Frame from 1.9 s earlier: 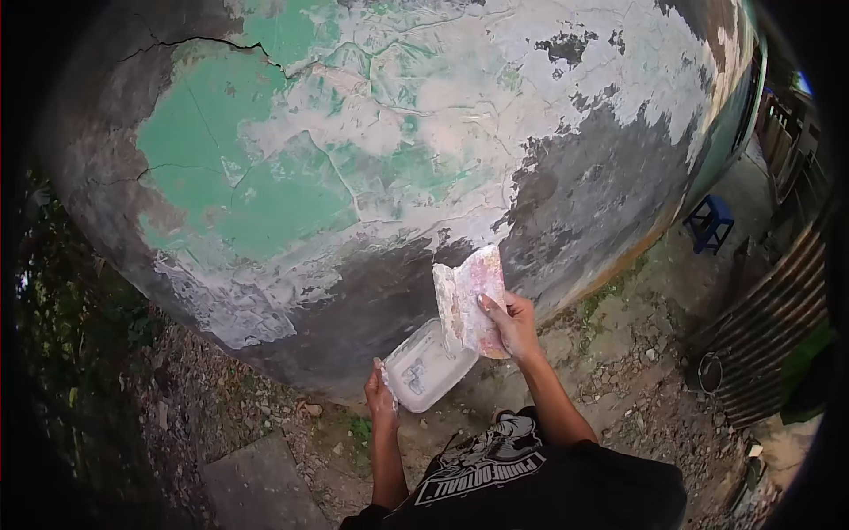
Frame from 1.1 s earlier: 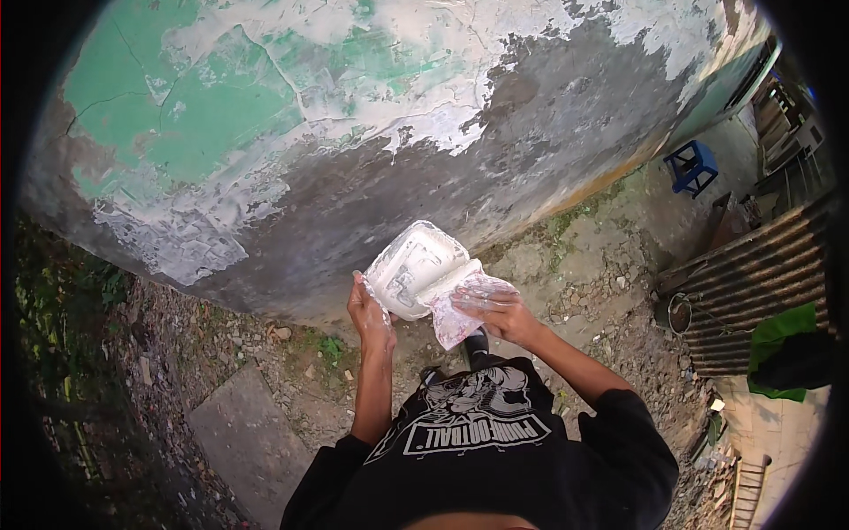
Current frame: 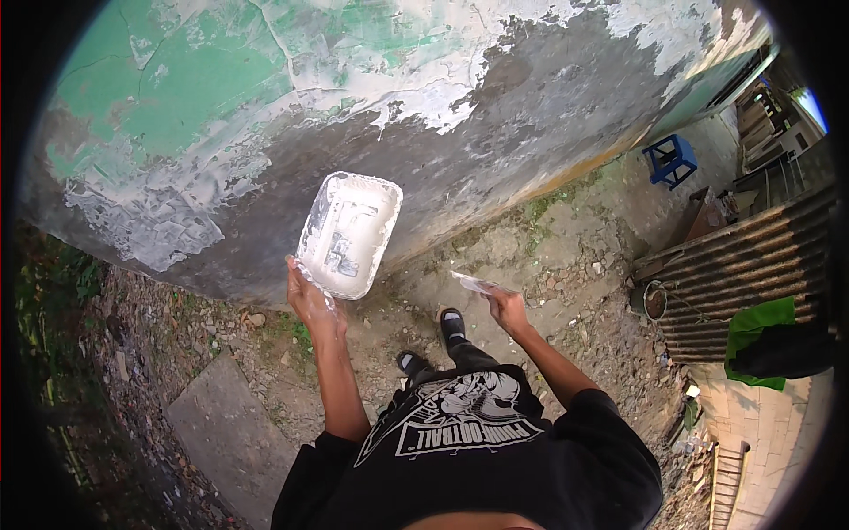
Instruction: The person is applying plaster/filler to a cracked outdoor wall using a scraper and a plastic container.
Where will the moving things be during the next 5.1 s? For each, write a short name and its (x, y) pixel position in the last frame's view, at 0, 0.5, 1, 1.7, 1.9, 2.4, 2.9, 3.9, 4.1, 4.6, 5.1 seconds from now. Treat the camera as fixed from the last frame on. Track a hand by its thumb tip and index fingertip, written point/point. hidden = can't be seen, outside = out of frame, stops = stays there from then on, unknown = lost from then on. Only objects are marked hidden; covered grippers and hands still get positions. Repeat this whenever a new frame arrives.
white rectangular plastic tray: (349, 235) (398, 248) (425, 220) (376, 193) (382, 215) (374, 229) (360, 235) (372, 241) (355, 252) (372, 251) (398, 264)
wide pink plaster scraper: (478, 284) (498, 228) (474, 227) (524, 179) (552, 77) outside hidden hidden hidden outside outside
left hand: (286, 261)/(309, 248) (346, 252)/(365, 250) (374, 231)/(391, 230) (315, 205)/(339, 203) (327, 217)/(348, 222) (323, 219)/(342, 227) (313, 217)/(329, 228) (327, 217)/(342, 230) (309, 235)/(327, 243) (326, 254)/(345, 255) (353, 277)/(369, 276)
right hand: (489, 296)/(482, 286) (515, 228)/(508, 216) (490, 247)/(478, 222) (529, 191)/(527, 188) (566, 83)/(558, 83) outside outside unknown

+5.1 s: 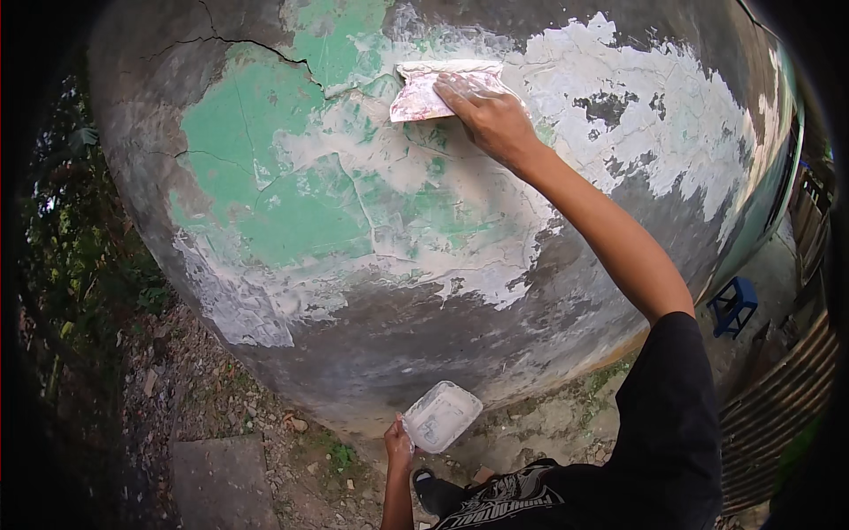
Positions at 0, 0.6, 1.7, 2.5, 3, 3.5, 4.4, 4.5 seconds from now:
white rectangular plastic tray: (442, 416) (450, 429) (447, 447) (445, 452) (448, 455) (434, 468) (437, 470) (443, 468)
wide pink plaster scraper: (446, 89) (441, 52) (444, 107) (443, 119) (415, 19) (434, 161) (458, 352) (476, 369)
left hand: (398, 416)/(413, 419) (406, 430)/(421, 433) (405, 450)/(420, 451) (400, 457)/(416, 456) (402, 455)/(418, 455) (387, 466)/(405, 469) (388, 468)/(406, 470) (395, 466)/(413, 468)
right hand: (468, 114)/(442, 85) (457, 73)/(427, 46) (457, 133)/(435, 102) (455, 144)/(434, 115) (430, 40)/(399, 17) (445, 184)/(422, 155) (468, 346)/(465, 339) (487, 368)/(483, 362)

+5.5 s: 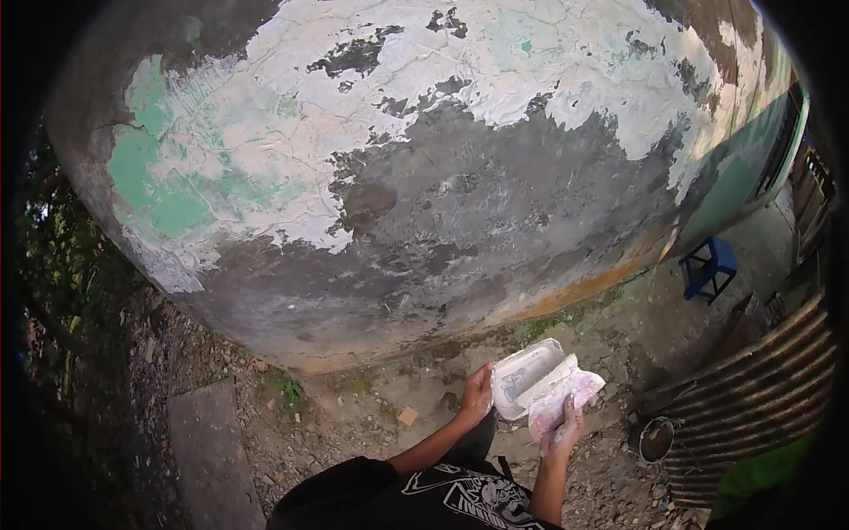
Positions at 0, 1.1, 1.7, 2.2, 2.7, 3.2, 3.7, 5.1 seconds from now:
white rectangular plastic tray: (527, 376) (715, 281) (753, 257) (772, 257) (782, 271) (790, 287) (790, 282) (784, 276)
wide pink plaster scraper: (560, 395) (728, 302) (760, 276) (772, 275) (782, 290) (789, 300) (788, 285) (782, 267)
left hand: (489, 365)/(500, 371) (707, 258)/(706, 271) (749, 238)/(747, 249) (772, 243)/(770, 253) (784, 256)/(781, 264) (794, 276)/(791, 283) (793, 275)/(790, 281) (789, 275)/(785, 279)
right hand: (571, 398)/(568, 388) (732, 304)/(731, 302) (764, 277)/(763, 277) (775, 276)/(775, 278) (784, 292)/(783, 295) (791, 302)/(790, 305) (789, 286)/(788, 289) (782, 268)/(781, 271)

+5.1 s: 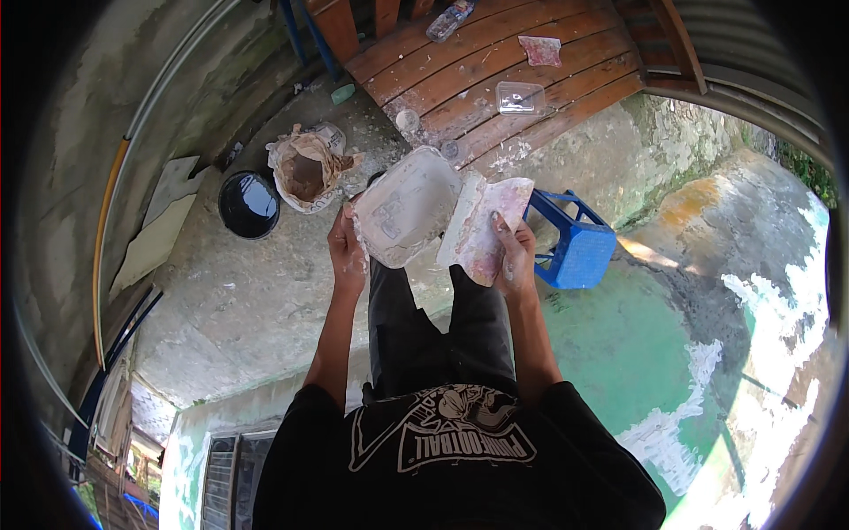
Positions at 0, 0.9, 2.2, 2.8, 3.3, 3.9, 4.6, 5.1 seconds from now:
white rectangular plastic tray: (407, 205) (404, 195) (378, 197) (249, 229) (232, 253) (229, 252) (215, 243) (244, 220)
wide pink plaster scraper: (486, 225) (460, 196) (466, 180) stops
clear ribbed plastic cup: (450, 150) (450, 150) (434, 183) (293, 207) (259, 221) (263, 195) (236, 222) (221, 215)
left hand: (349, 212)/(366, 201) (359, 200)/(371, 193) (334, 216)/(345, 203) (221, 263)/(227, 249) (217, 282)/(218, 272) (222, 280)/(214, 276) (203, 268)/(203, 260) (222, 240)/(231, 230)
right hand: (499, 219)/(492, 209) (470, 186)/(464, 188) (451, 185)/(449, 187) (314, 205)/(316, 196) (267, 219)/(283, 218) (268, 193)/(269, 186) (246, 217)/(258, 220) (233, 221)/(248, 220)

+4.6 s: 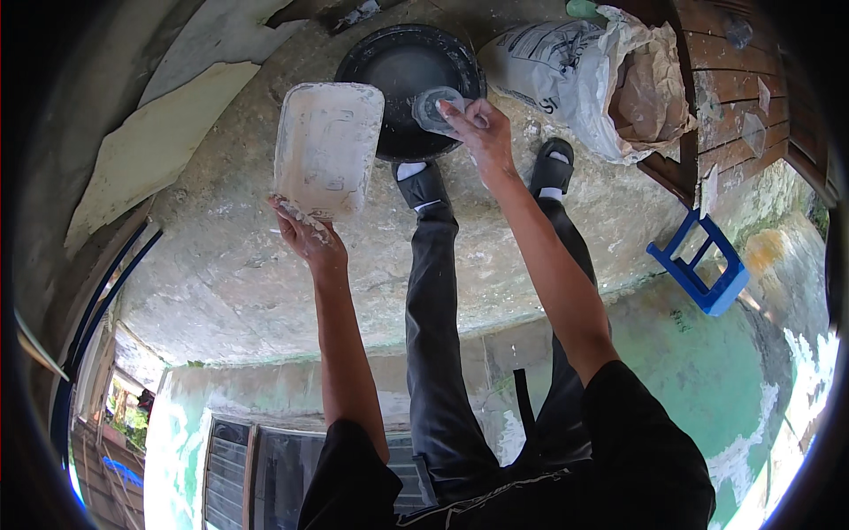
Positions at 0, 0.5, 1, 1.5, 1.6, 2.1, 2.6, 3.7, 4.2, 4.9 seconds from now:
white rectangular plastic tray: (328, 148) (494, 113) (602, 105) (643, 112) (650, 115) (694, 135) (706, 146) (695, 139) (691, 145) (704, 153)
clear ribbed plastic cup: (439, 110) (610, 86) (724, 137) (749, 156) (753, 165) (772, 178) (697, 152) (709, 118) (723, 141) (723, 141)
small plaster-coated plastic cup: (708, 109) (708, 109) (708, 109) (708, 109) (708, 109) (708, 109) (708, 109) (708, 109) (717, 126) (760, 197)
left hand: (290, 204)/(281, 185) (409, 142)/(437, 125) (536, 105)/(550, 92) (595, 106)/(603, 99) (605, 106)/(611, 100) (676, 124)/(661, 112) (694, 128)/(682, 122) (688, 142)/(664, 113) (678, 132)/(662, 118) (687, 136)/(680, 131)
right hand: (445, 111)/(471, 127) (598, 113)/(633, 137) (711, 163)/(742, 187) (744, 178)/(761, 200) (748, 183)/(765, 205) (788, 201)/(775, 187) (710, 158)/(702, 157) (700, 106)/(705, 111) (724, 138)/(724, 146) (765, 206)/(760, 221)

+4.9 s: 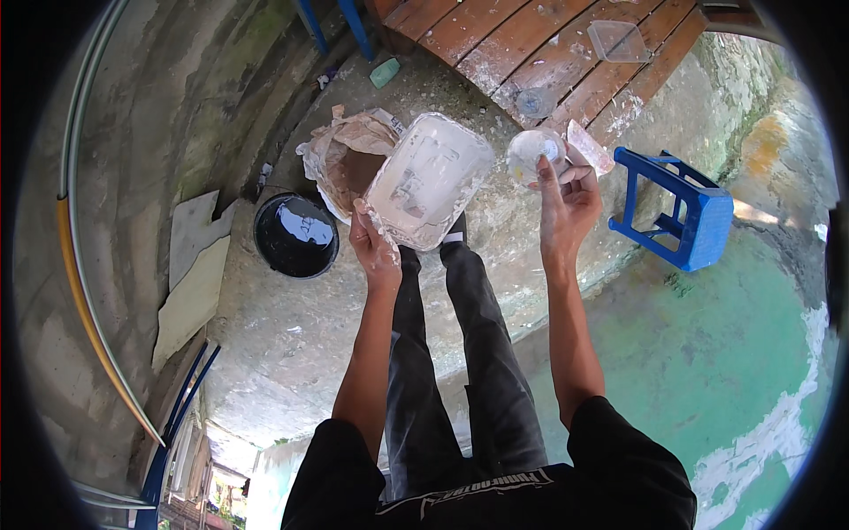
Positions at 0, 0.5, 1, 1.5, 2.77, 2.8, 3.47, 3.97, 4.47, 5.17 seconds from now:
white rectangular plastic tray: (427, 180) (445, 188) (446, 191) (449, 192) (386, 196) (384, 196) (283, 229) (293, 236) (323, 204) (305, 229)
small plaster-coated plastic cup: (536, 156) (503, 182) (455, 216) (478, 193) (500, 169) (497, 170) (370, 173) hidden hidden (374, 186)
left hand: (358, 210)/(380, 192) (376, 213)/(394, 195) (379, 219)/(396, 200) (380, 217)/(396, 198) (325, 237)/(341, 214) (323, 238)/(340, 215) (256, 285)/(255, 269) (279, 281)/(252, 281) (285, 266)/(258, 262) (265, 283)/(281, 262)
right hand: (542, 163)/(556, 182) (479, 205)/(508, 214) (461, 226)/(483, 227) (475, 199)/(498, 206) (520, 175)/(520, 176) (516, 177)/(517, 180) (373, 185)/(374, 178) (375, 173)/(375, 174) (386, 164)/(387, 166) (381, 192)/(401, 192)

